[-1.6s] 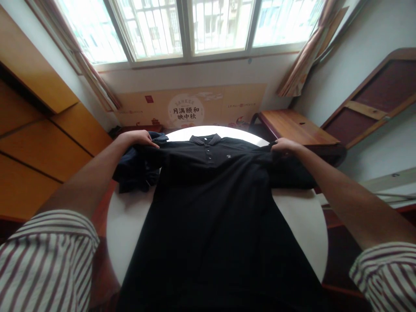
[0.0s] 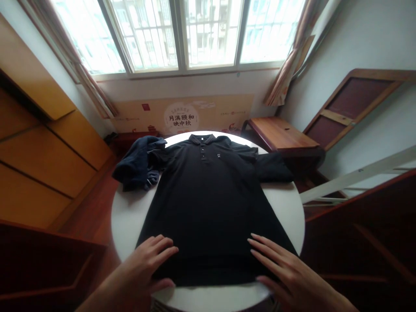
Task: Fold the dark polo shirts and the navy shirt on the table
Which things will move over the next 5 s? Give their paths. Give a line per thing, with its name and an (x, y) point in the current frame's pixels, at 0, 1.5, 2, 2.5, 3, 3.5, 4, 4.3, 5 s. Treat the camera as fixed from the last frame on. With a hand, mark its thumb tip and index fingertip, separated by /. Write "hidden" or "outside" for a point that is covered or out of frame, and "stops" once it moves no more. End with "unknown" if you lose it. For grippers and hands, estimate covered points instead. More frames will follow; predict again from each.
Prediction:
black polo shirt with small chest logo: (209, 198) (212, 206) (208, 203) stops
left hand: (172, 275)/(180, 251) (142, 277)/(139, 278) (213, 174)/(206, 180) stops
right hand: (264, 273)/(249, 251) (296, 251)/(300, 254) (245, 142)/(243, 142) (222, 149)/(220, 146) (220, 143)/(220, 142) (209, 139)/(214, 137) (215, 137)/(218, 135) (239, 150)/(244, 147) (243, 139)/(244, 133)

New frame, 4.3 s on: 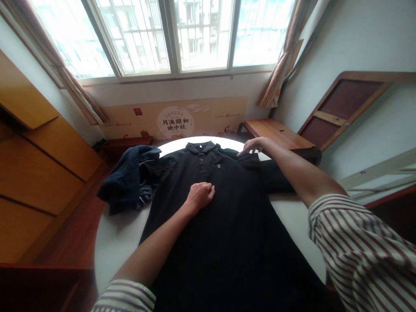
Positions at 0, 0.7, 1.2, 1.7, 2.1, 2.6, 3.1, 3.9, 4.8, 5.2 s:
left hand: (214, 187)/(210, 194) (214, 187)/(209, 194) (214, 187)/(210, 193) (214, 187)/(210, 193) (214, 188)/(210, 193) (202, 176)/(200, 183) (156, 170)/(146, 163) (181, 179)/(184, 174) (170, 155)/(170, 156) (187, 162)/(184, 157)
right hand: (240, 156)/(244, 153) (244, 145)/(245, 139) (228, 153)/(234, 152) (232, 145)/(234, 142) (219, 154)/(218, 149) (209, 166)/(206, 161) (202, 217)/(198, 200) unknown

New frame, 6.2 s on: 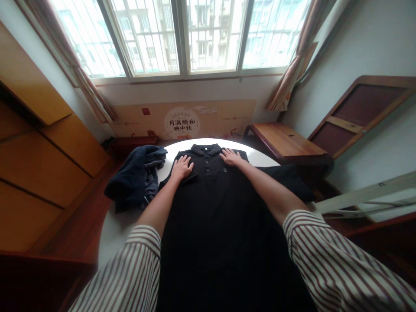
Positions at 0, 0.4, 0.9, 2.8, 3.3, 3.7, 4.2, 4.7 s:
black polo shirt with small chest logo: (216, 219) (215, 220) (216, 221) (220, 224) (226, 224) (255, 222) (258, 225) (259, 233)
right hand: (220, 156)/(222, 151) (230, 167)/(235, 163) (225, 173)/(227, 170) (148, 168)/(152, 166) (179, 161)/(184, 158) (222, 143)/(222, 144) (242, 162)/(245, 154) (272, 215)/(277, 214)

